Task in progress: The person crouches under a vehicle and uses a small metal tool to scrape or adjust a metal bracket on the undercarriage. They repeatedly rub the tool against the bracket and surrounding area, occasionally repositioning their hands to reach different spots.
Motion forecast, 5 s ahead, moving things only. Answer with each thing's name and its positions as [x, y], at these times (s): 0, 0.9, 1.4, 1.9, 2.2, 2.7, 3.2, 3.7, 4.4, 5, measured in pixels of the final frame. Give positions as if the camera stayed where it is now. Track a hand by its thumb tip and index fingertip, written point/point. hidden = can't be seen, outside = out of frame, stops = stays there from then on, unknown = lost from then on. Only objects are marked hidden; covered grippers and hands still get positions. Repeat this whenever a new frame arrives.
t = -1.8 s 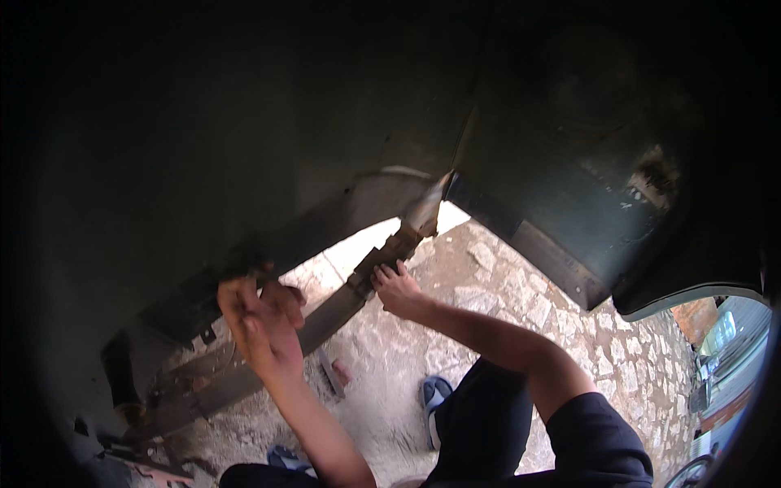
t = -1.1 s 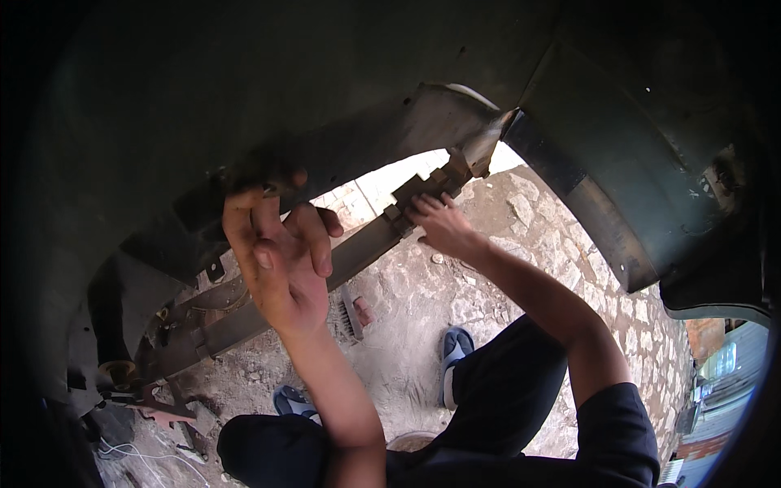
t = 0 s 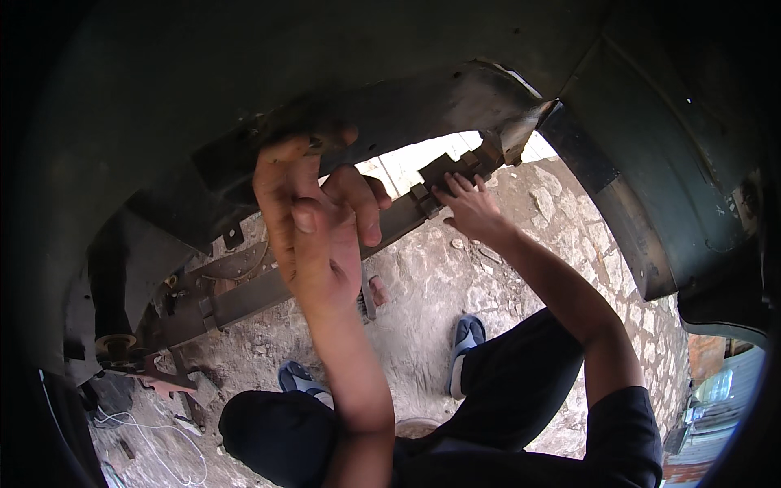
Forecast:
left hand: [290, 214]/[295, 125] [310, 207]/[302, 127] [313, 210]/[309, 126] [312, 210]/[313, 127] [309, 207]/[310, 122] [312, 210]/[310, 122] [309, 212]/[308, 123] [306, 212]/[301, 121] [301, 212]/[299, 126] [277, 216]/[290, 141]

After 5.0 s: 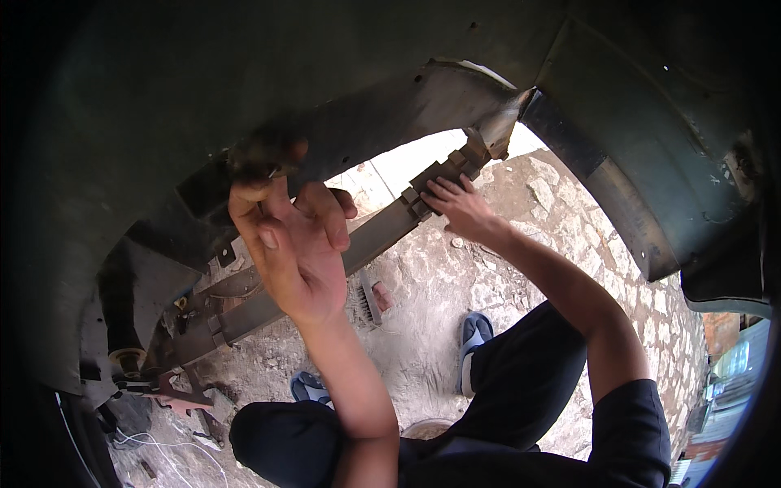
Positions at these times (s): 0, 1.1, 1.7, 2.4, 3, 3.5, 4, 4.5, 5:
small dark abrasive pad: [262, 159] [260, 154] [269, 157] [295, 144] [272, 158] [271, 164] [292, 147] [272, 154] [272, 159]
left hand: [253, 236]/[260, 167] [252, 231]/[242, 153] [269, 239]/[246, 158] [300, 216]/[313, 150] [277, 232]/[278, 165] [287, 226]/[289, 167] [308, 217]/[310, 156] [288, 228]/[285, 160] [278, 223]/[271, 163]
right hand: [449, 225]/[427, 190] [446, 225]/[426, 191] [443, 223]/[427, 190] [453, 228]/[434, 189] [447, 229]/[433, 191] [444, 232]/[431, 194] [449, 229]/[433, 188] [455, 243]/[436, 203] [450, 227]/[432, 187]

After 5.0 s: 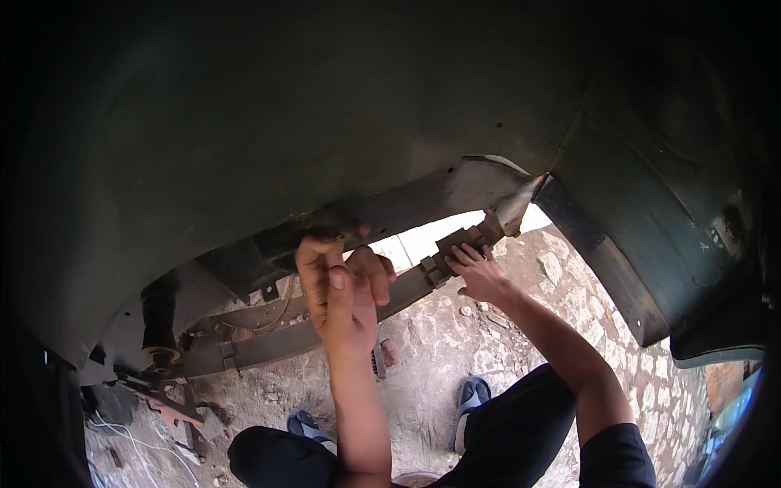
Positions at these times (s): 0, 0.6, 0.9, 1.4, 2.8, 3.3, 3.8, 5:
left hand: [329, 276]/[328, 226] [349, 279]/[347, 232] [345, 278]/[345, 235] [349, 272]/[340, 241] [314, 283]/[323, 228] [319, 280]/[321, 219] [327, 276]/[329, 216] [328, 280]/[329, 215]

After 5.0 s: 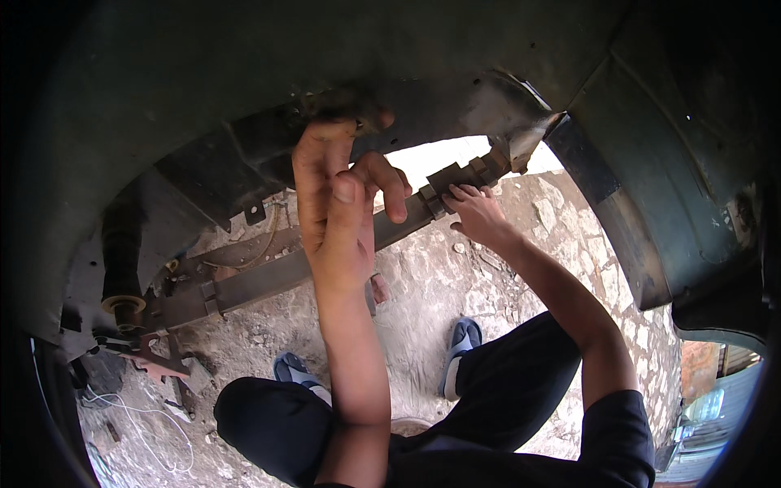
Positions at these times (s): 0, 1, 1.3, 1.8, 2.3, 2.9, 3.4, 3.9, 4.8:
left hand: [337, 186]/[339, 110] [349, 186]/[353, 113] [349, 189]/[353, 116] [347, 187]/[352, 112] [348, 188]/[352, 108] [343, 186]/[349, 112] [340, 187]/[357, 123] [348, 175]/[350, 107] [342, 181]/[344, 107]

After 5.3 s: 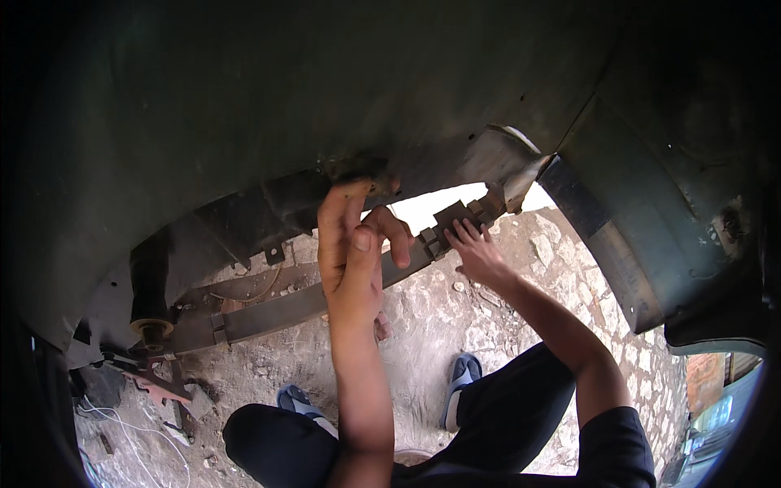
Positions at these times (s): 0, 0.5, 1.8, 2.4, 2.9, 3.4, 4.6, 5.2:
left hand: [360, 236]/[357, 168] [360, 239]/[360, 171] [364, 243]/[363, 177] [375, 238]/[374, 177] [363, 240]/[360, 177] stops

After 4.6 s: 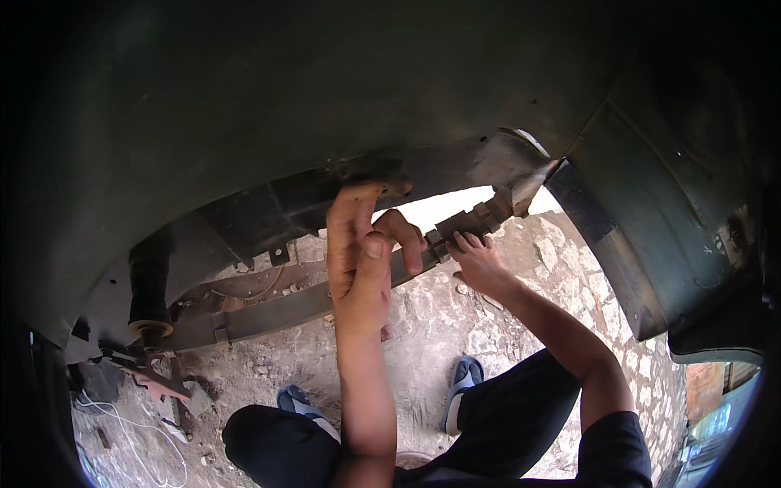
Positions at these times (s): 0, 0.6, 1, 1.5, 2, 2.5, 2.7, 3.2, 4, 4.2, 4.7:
left hand: [373, 243]/[367, 168] [367, 242]/[365, 170] [360, 230]/[367, 185] [372, 230]/[368, 172] [393, 228]/[375, 184] [393, 224]/[390, 180] [405, 220]/[396, 177] [361, 208]/[370, 165] [307, 221]/[355, 170] [316, 226]/[357, 168] [348, 226]/[360, 167]
right hand: [458, 272]/[446, 239] [462, 268]/[454, 233] [459, 266]/[455, 233] [460, 261]/[457, 231] [460, 259]/[453, 231] [461, 257]/[454, 232] [457, 267]/[452, 242] [459, 265]/[452, 237] stops

